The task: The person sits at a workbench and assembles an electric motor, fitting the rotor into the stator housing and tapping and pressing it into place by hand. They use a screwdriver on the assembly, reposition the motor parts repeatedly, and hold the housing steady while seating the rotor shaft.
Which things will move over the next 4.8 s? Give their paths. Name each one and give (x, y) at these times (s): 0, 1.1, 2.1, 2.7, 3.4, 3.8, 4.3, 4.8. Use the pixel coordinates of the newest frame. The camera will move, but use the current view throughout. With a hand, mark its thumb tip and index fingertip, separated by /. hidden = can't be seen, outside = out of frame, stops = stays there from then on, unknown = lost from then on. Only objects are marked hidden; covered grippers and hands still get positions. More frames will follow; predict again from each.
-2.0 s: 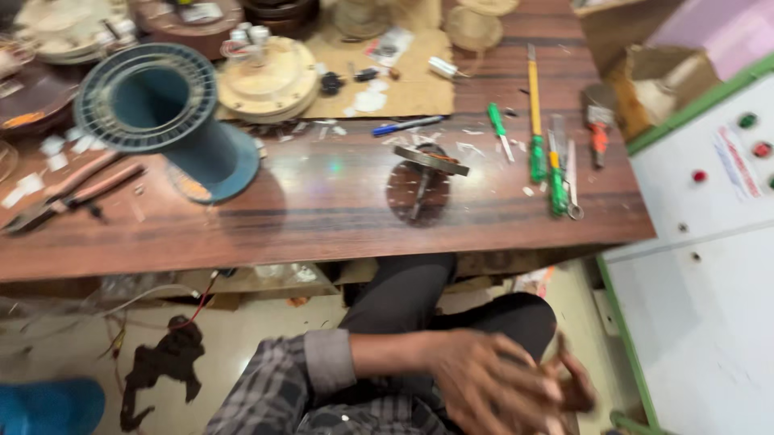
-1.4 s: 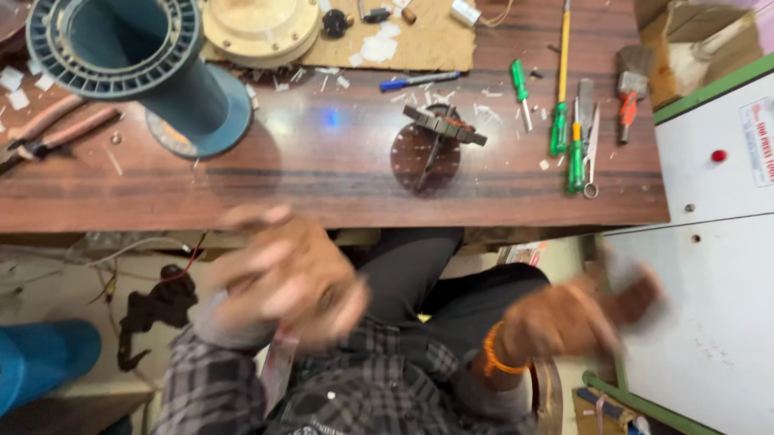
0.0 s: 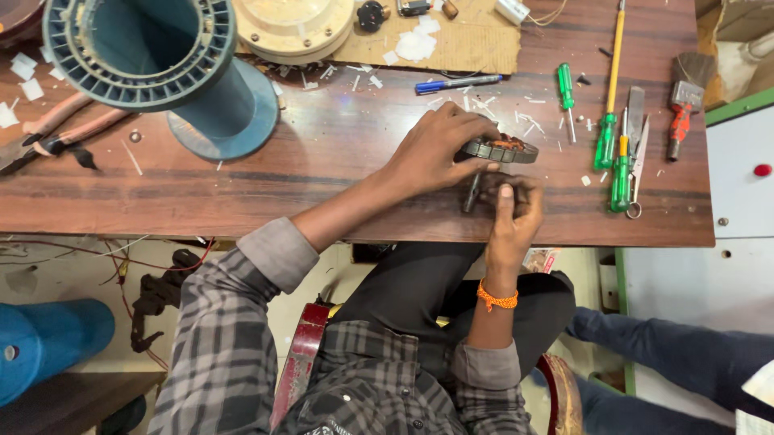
copper-wound motor stator on a shaft: (497, 150) (492, 149) (500, 154) (497, 153) (491, 144) (483, 141) (456, 139) (459, 137)
left hand: (491, 170)/(494, 134) (473, 160)/(493, 138) (471, 167)/(493, 136) (467, 180)/(507, 163) (469, 180)/(473, 171) (479, 177)/(482, 172) (451, 162)/(449, 162) (460, 148)/(455, 153)
right hand: (505, 185)/(509, 181) (473, 173)/(495, 167) (501, 184)/(498, 176) (495, 194)/(491, 173) (520, 190)/(510, 196) (512, 140)/(512, 135) (478, 119)/(483, 114) (488, 109)/(494, 106)

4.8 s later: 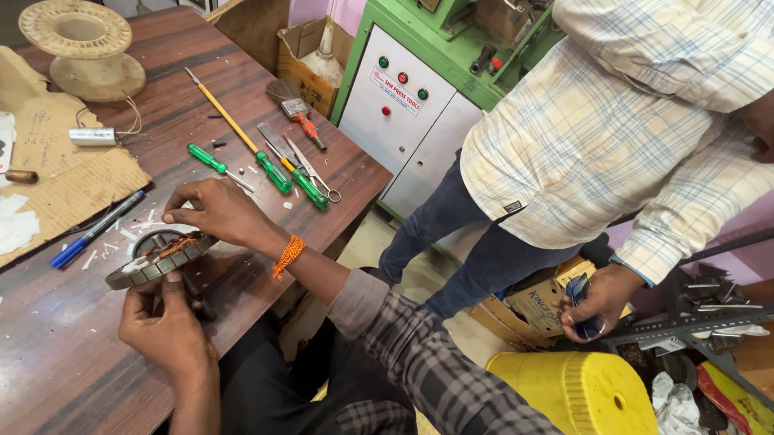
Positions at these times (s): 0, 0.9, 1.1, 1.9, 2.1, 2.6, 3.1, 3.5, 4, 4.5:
copper-wound motor stator on a shaft: (162, 261) (188, 250) (175, 258) (187, 253) (186, 254) (186, 253) (173, 252) (169, 254) (170, 255) (178, 255)
left hand: (171, 269)/(172, 275) (193, 279)/(173, 228) (180, 274)/(174, 224) (178, 277)/(177, 238) (179, 276)/(175, 237) (174, 291)/(196, 265) (199, 285)/(190, 276) (195, 271)/(194, 278) (187, 268)/(177, 271) (180, 272)/(163, 223)
right hand: (167, 220)/(173, 212) (210, 208)/(212, 201) (227, 199)/(229, 193) (223, 266)/(218, 262) (224, 269)/(215, 269) (224, 275)/(215, 275) (208, 265)/(208, 260) (170, 239)/(175, 232) (187, 207)/(190, 202) (223, 236)/(222, 230)

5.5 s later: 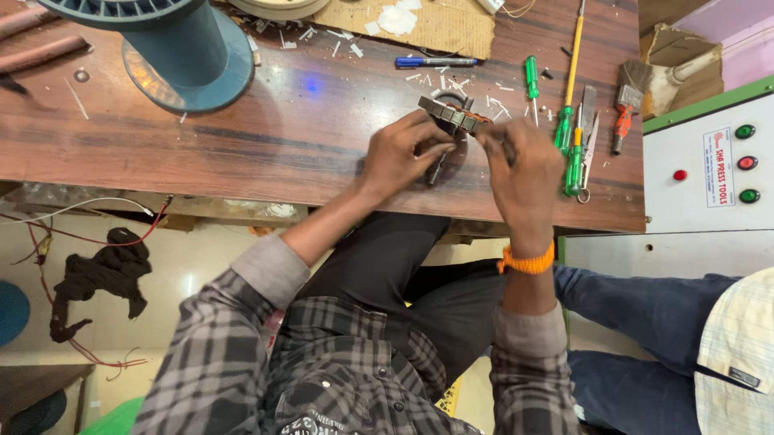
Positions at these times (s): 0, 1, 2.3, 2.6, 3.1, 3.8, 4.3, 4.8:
left hand: (450, 151)/(446, 140) (457, 133)/(509, 97) (452, 132)/(470, 92) (441, 133)/(452, 105) (421, 135)/(431, 102) (348, 183)/(365, 147) (415, 164)/(446, 153) (441, 158)/(449, 147)
right hand: (482, 140)/(488, 136) (514, 116)/(512, 117) (441, 157)/(448, 148) (436, 161)/(444, 154) (438, 159)/(441, 152) (438, 171)/(443, 164) (448, 177)/(453, 170) (474, 173)/(477, 165)

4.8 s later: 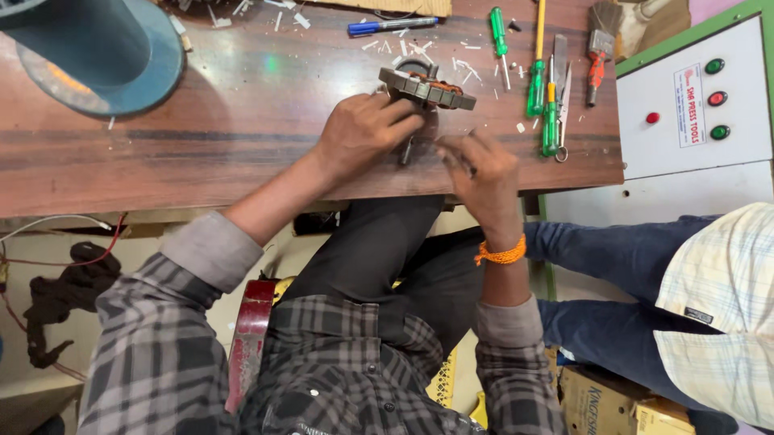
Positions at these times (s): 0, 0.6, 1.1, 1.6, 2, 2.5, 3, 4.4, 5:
left hand: (405, 134)/(412, 122) (420, 128)/(418, 118) (430, 112)/(430, 110) (427, 109)/(424, 108) (413, 108)/(456, 53) (412, 127)/(443, 116) (411, 135)/(409, 122) (415, 113)/(442, 79) (344, 55)/(357, 39)
right hand: (441, 147)/(444, 138) (455, 124)/(461, 124) (450, 59)/(455, 56) (455, 46)/(462, 41) (489, 85)/(491, 85) (426, 142)/(432, 139) (453, 92)/(456, 89) (433, 161)/(437, 156) (534, 195)/(524, 202)

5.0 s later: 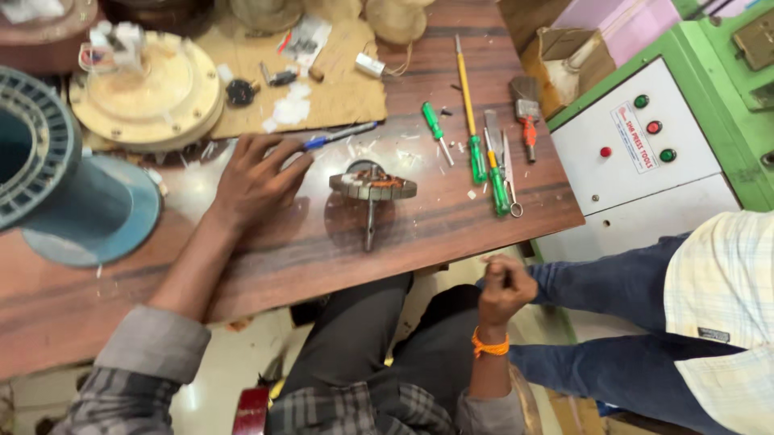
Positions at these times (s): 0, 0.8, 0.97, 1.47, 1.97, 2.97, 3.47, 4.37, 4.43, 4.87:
left hand: (303, 170)/(310, 156) (290, 177)/(258, 131) (285, 175)/(247, 130) (285, 152)/(255, 108) (267, 139)/(235, 100) (240, 158)/(180, 119) (282, 170)/(285, 151) (257, 141)/(203, 106) (258, 139)/(212, 110) (260, 137)/(233, 112)
right hand: (501, 254)/(495, 261) (461, 196)/(442, 190) (452, 199)/(443, 198) (443, 198)/(441, 198) (442, 194)/(441, 195) (597, 221)/(596, 208) (520, 252)/(539, 236) (508, 256)/(513, 240) (510, 257)/(516, 241) (495, 296)/(495, 278)

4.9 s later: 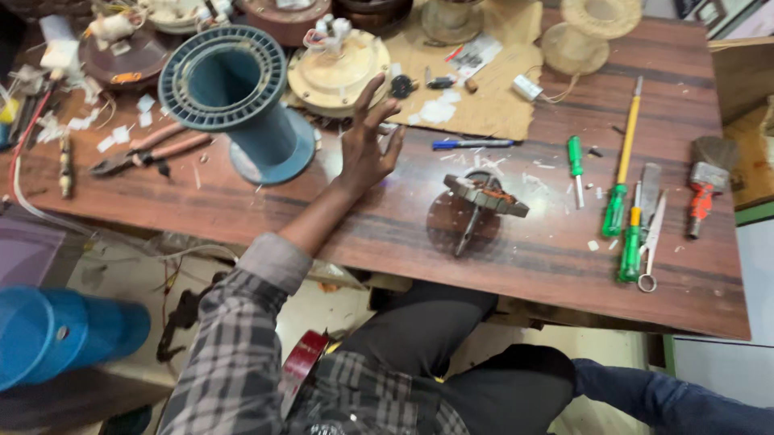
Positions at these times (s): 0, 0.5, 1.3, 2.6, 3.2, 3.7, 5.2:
left hand: (402, 127)/(388, 98) (413, 154)/(406, 125) (389, 131)/(378, 98) (393, 135)/(382, 107) (383, 143)/(378, 108) (360, 156)/(339, 127) (462, 206)/(466, 144)
right hand: (588, 377)/(595, 356) (584, 385)/(600, 363) (665, 430)/outside (598, 389)/(600, 377) (669, 430)/outside outside (515, 261)/(514, 251)

